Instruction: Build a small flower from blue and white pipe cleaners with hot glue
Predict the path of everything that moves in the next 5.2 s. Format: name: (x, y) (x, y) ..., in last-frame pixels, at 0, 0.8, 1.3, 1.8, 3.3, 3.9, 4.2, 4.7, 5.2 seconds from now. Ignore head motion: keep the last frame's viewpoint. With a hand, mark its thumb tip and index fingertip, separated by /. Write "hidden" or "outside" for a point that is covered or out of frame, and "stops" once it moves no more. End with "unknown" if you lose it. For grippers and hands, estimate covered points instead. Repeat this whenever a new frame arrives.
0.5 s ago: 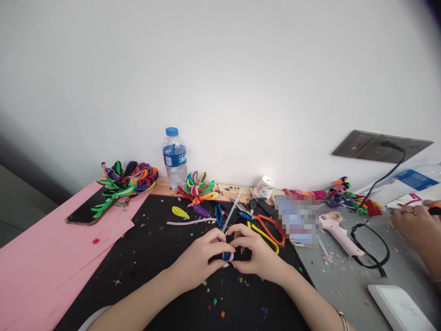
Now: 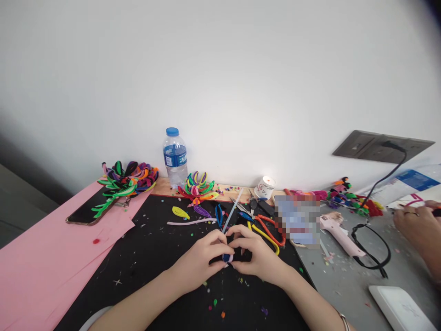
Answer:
blue and white pipe cleaner coil: (227, 257) (222, 240) stops
left hand: (224, 261)/(235, 258) (221, 246)/(227, 237) stops
right hand: (236, 265)/(228, 256) (242, 232)/(247, 251) (235, 239)/(240, 245) (243, 231)/(251, 246) (239, 238)/(245, 245) (242, 235)/(253, 250) (243, 234)/(251, 247) (241, 238)/(254, 250) (245, 234)/(252, 243)

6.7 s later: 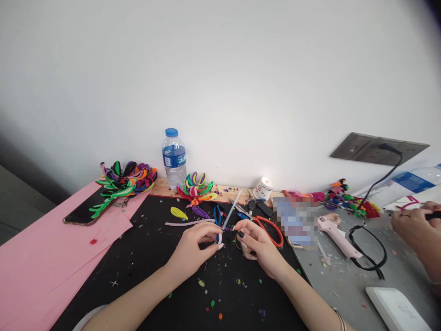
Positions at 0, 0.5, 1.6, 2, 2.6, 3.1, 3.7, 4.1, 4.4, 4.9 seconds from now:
right hand: (242, 231)/(239, 232) (243, 239)/(241, 242) (250, 239)/(238, 253) (236, 242)/(233, 239) (247, 254)/(242, 252) (245, 255)/(242, 252) (246, 257)/(242, 255) (251, 258)/(243, 257) (244, 254)/(240, 253) (239, 253)/(235, 251)

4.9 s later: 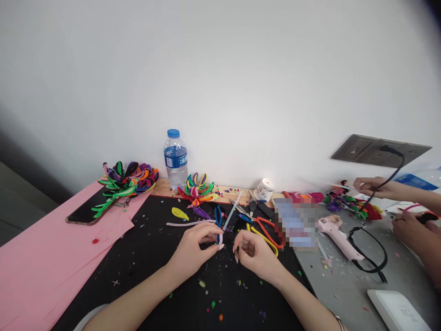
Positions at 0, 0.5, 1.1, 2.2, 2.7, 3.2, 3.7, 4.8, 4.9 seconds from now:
blue and white pipe cleaner coil: (220, 239) (220, 239) (220, 240) (222, 245) (222, 245) (221, 244) (225, 248) stops
left hand: (218, 246)/(223, 236) (219, 246)/(224, 236) (220, 246)/(224, 237) (220, 251)/(228, 242) (222, 252)/(227, 241) (220, 253)/(226, 236) (219, 256)/(230, 239) stops
right hand: (240, 254)/(236, 252) (241, 253)/(236, 250) (239, 251)/(236, 248) (240, 253)/(234, 247) (240, 254)/(234, 248) (240, 254)/(234, 249) (228, 259)/(232, 244) (228, 256)/(225, 242) (228, 256)/(224, 241)

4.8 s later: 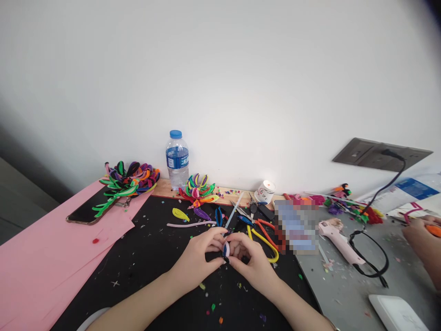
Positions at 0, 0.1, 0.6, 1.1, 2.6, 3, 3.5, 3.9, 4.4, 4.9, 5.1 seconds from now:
left hand: (221, 261)/(228, 234) (221, 260)/(228, 233) (222, 260)/(228, 234) (225, 260)/(226, 232) (227, 248)/(228, 245) (226, 247)/(228, 246) (226, 248)/(228, 248) (225, 248)/(228, 248) (225, 249)/(227, 253) (226, 249)/(229, 245) (225, 249)/(228, 247)
right hand: (229, 259)/(225, 244) (229, 258)/(225, 243) (227, 260)/(224, 243) (231, 253)/(225, 240) (231, 253)/(227, 240) (230, 253)/(226, 242) (231, 253)/(228, 246) (231, 251)/(227, 243) (231, 249)/(231, 254) (233, 245)/(230, 247) (232, 246)/(229, 249)

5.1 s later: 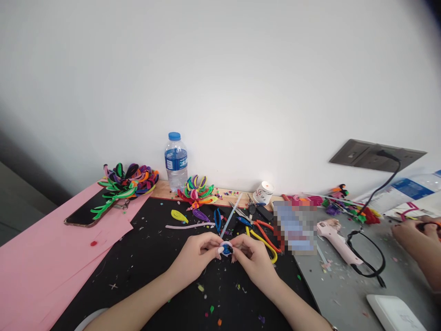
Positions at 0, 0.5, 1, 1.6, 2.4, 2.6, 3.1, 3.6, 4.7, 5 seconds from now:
blue and white pipe cleaner coil: (226, 249) (228, 248) (239, 225) (231, 223) stops
white pipe cleaner: (189, 226) (189, 226) (189, 226) (189, 226) (208, 227) (217, 238) (222, 246) (218, 237) (220, 267) (258, 254)
left hand: (224, 250)/(227, 248) (223, 248)/(227, 244) (203, 224)/(206, 225) (181, 204)/(183, 203) (204, 229)/(203, 234) (213, 241)/(212, 245) (215, 247)/(217, 253) (212, 240)/(212, 246) (225, 257)/(224, 260) (220, 240)/(220, 245)
right hand: (230, 248)/(228, 250) (233, 247)/(230, 249) (246, 233)/(241, 228) (248, 231)/(242, 229) (248, 232)/(242, 234) (239, 242)/(234, 236) (241, 235)/(242, 239) (253, 225)/(242, 225) (239, 239)/(240, 245) (248, 221)/(245, 226)

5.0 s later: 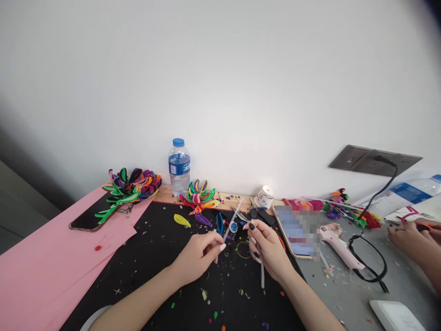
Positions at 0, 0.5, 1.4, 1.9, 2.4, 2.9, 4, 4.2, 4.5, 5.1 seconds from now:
blue and white pipe cleaner coil: (234, 227) (235, 227) (221, 241) (218, 237) (218, 237) (220, 240) (224, 250) stops
white pipe cleaner: (261, 258) (254, 243) (242, 217) (246, 263) (249, 289) stops
left hand: (223, 245)/(223, 250) (220, 241)/(222, 247) (221, 239)/(224, 235) (219, 236)/(219, 232) (218, 234)/(218, 231) (221, 238)/(219, 235) (225, 247)/(225, 248) stops
right hand: (251, 226)/(247, 230) (237, 229)/(235, 225) (242, 234)/(234, 226) (237, 237)/(232, 235) (290, 219)/(286, 209) (252, 232)/(255, 241) (232, 250)/(229, 248) (232, 250)/(228, 245) (230, 250)/(227, 253) (231, 250)/(228, 257)

